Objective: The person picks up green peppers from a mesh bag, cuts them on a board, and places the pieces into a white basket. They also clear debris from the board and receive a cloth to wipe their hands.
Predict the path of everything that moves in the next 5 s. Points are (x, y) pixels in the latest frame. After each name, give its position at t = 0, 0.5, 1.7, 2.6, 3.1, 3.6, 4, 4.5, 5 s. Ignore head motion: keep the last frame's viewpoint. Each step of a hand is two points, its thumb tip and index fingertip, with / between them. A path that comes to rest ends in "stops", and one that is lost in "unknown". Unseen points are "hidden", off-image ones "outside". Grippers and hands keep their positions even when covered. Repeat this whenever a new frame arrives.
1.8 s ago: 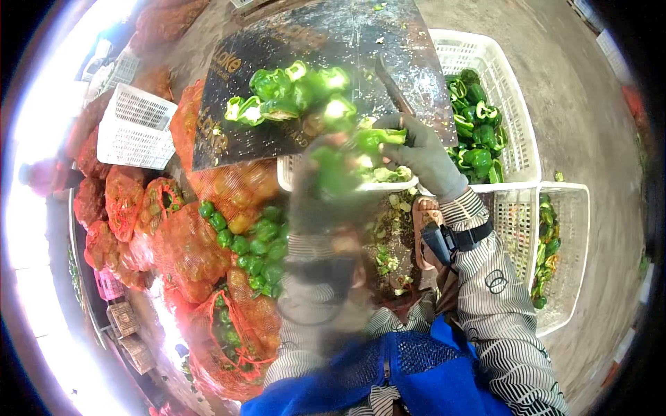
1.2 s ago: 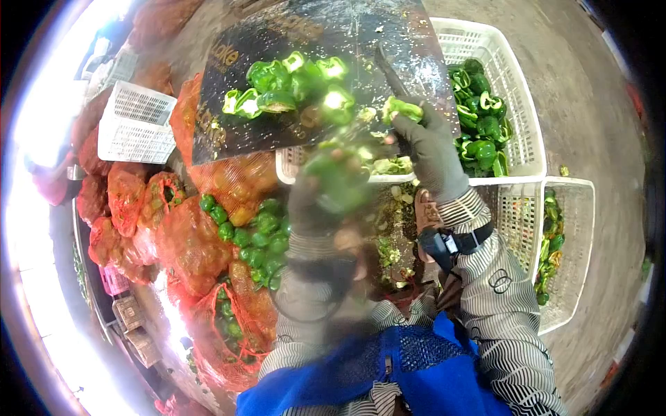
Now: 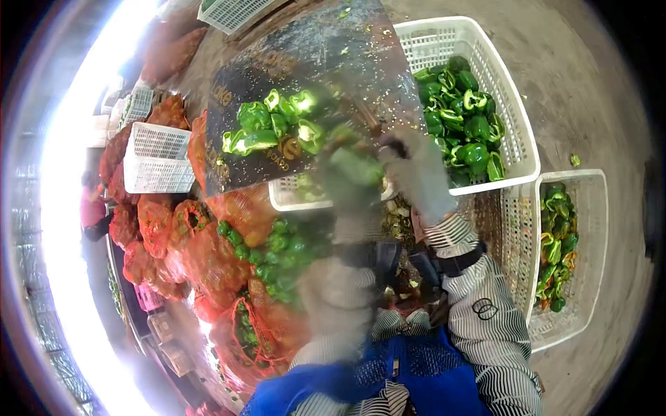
green pepper half: (310, 136) hidden (305, 171) hidden hidden hidden hidden hidden hidden
green pepper half: (289, 111) (289, 111) (289, 111) (289, 111) (289, 111) (289, 111) (289, 121) (288, 137) (289, 161)
green pepper half: (279, 125) (279, 125) (279, 125) (279, 125) (279, 125) (279, 125) (276, 131) (273, 139) (280, 142)
left hand: (356, 139)/(353, 134) (312, 114)/(293, 99) (303, 188)/(293, 169) (322, 197)/(317, 196) (333, 175)/(329, 179) (324, 179)/(325, 175) (286, 104)/(271, 86) (316, 142)/(300, 112) (287, 161)/(253, 129)
right hand: (386, 150)/(385, 138) (412, 157)/(416, 146) (306, 189)/(294, 148) (369, 166)/(371, 155) (331, 190)/(345, 188) (330, 179)/(338, 181) (331, 174)/(330, 155) (319, 169)/(320, 151) (288, 170)/(293, 151)

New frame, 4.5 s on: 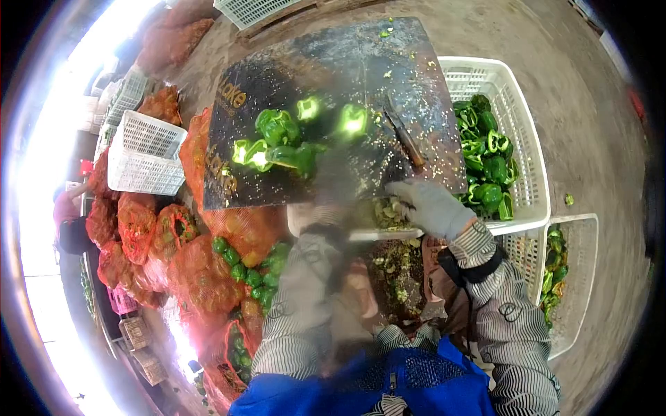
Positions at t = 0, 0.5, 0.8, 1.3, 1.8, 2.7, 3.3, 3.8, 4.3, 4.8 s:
green pepper half: (353, 122) (353, 122) (353, 122) (353, 122) (353, 122) (353, 122) (353, 122) (352, 121) (399, 188) (389, 211)
green pepper half: (335, 164) (348, 197) (335, 187) (341, 182) (344, 200) (296, 206) (434, 148) hidden hidden hidden
green pepper half: (306, 159) (313, 164) (318, 167) (325, 173) stops
left hand: (361, 172)/(350, 137) (359, 201)/(322, 155) (323, 197)/(307, 161) (348, 189)/(346, 170) (366, 222)/(360, 192) (256, 203)/(289, 173) (436, 145)/(436, 118) (371, 137)/(364, 120) (409, 185)/(403, 178) (390, 229)/(384, 202)
right hand: (396, 215)/(390, 192) (362, 212)/(358, 187) (357, 209)/(354, 196) (355, 214)/(349, 180) (345, 235)/(344, 204) (373, 220)/(360, 190) (435, 166)/(438, 148) (473, 151)/(479, 137) (402, 175)/(396, 155) (371, 213)/(365, 185)

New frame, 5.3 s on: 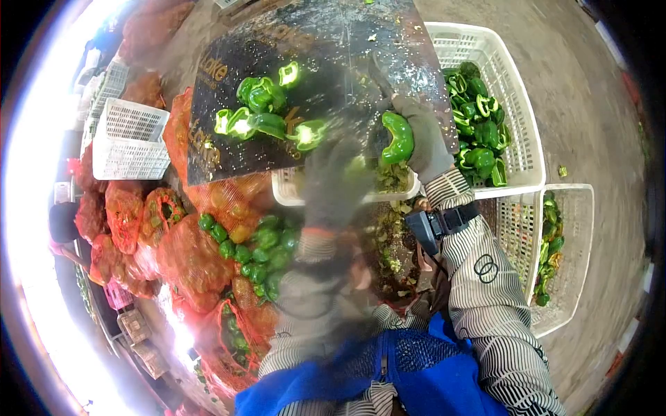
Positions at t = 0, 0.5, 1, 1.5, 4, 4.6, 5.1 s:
green pepper half: (310, 134) (309, 134) (367, 127) (354, 118) (344, 140) (394, 111) hidden
left hand: (368, 167)/(363, 144) (320, 136)/(303, 114) (360, 128)/(360, 97) (346, 129)/(353, 110) (348, 142)/(346, 135) (373, 156)/(370, 150) (266, 119)/(258, 122)
right hand: (386, 122)/(386, 108) (496, 78)/(504, 73) (377, 155)/(371, 129) (379, 132)/(366, 90) (370, 146)/(350, 116) (407, 120)/(401, 84) (469, 97)/(472, 69)

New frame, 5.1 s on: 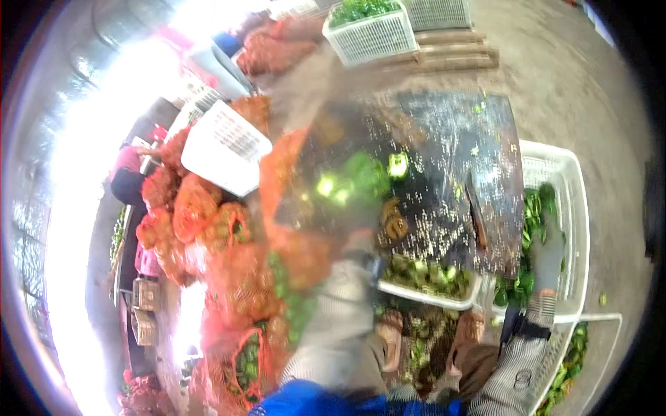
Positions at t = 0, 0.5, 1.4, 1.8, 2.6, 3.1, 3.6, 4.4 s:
long green pepper half: hidden hidden (457, 269) (427, 246) (425, 260) (442, 268) (449, 275) (458, 254)
left hand: (369, 201)/(360, 200) (456, 265)/(441, 232) (448, 292)/(440, 248) (415, 253)/(418, 245) (420, 261)/(429, 260) (427, 263)/(441, 260) (440, 291)/(444, 271) (461, 291)/(470, 269)
right hand: (538, 233)/(547, 207) (446, 239)/(448, 216) (466, 230)/(439, 237) (413, 267)/(428, 224) (416, 286)/(420, 245) (437, 258)/(433, 247) (443, 254)/(441, 242) (452, 256)/(452, 235)

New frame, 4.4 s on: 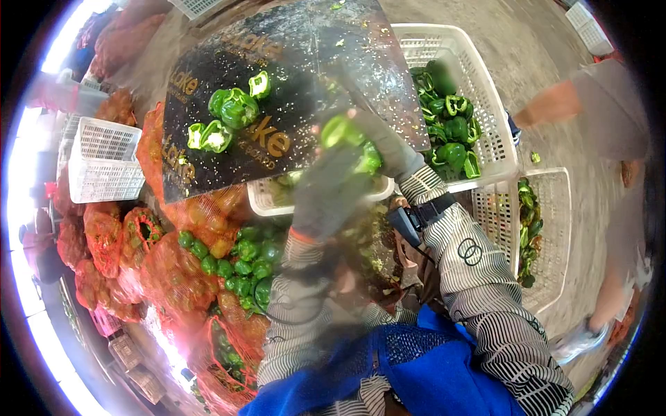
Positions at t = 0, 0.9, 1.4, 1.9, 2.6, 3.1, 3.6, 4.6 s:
long green pepper half: (352, 142) (379, 120) hidden hidden hidden hidden hidden hidden
left hand: (368, 176)/(366, 147) (358, 167)/(354, 160) (316, 197)/(305, 173) (287, 264)/(279, 252) (284, 250)/(281, 237) (225, 204)/(223, 195) (313, 201)/(315, 197) (311, 201)/(341, 205)
right hand: (341, 142)/(333, 123) (423, 224)/(412, 214) (505, 222)/(489, 222) (538, 284)/(521, 284) (485, 287)/(474, 290) (495, 329)/(477, 332) (487, 199)/(483, 182) (458, 241)/(449, 230)

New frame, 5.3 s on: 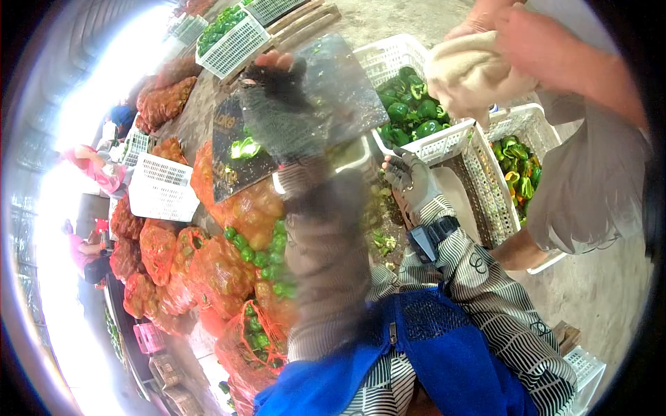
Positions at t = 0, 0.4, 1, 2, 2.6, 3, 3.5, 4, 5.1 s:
left hand: (236, 84)/(253, 60) (245, 100)/(252, 92) (344, 127)/(346, 125) (317, 127)/(321, 125) (307, 129)/(312, 124) (300, 129)/(305, 123) (256, 132)/(260, 115) (254, 128)/(264, 107) (261, 128)/(274, 109)
right hand: (402, 158)/(395, 151) (390, 168)/(398, 142) (449, 125)/(418, 138) (428, 236)/(407, 224) (424, 222)/(404, 214) (420, 216)/(401, 210) (412, 199)/(394, 196) (411, 210)/(403, 201) (365, 186)/(372, 182)

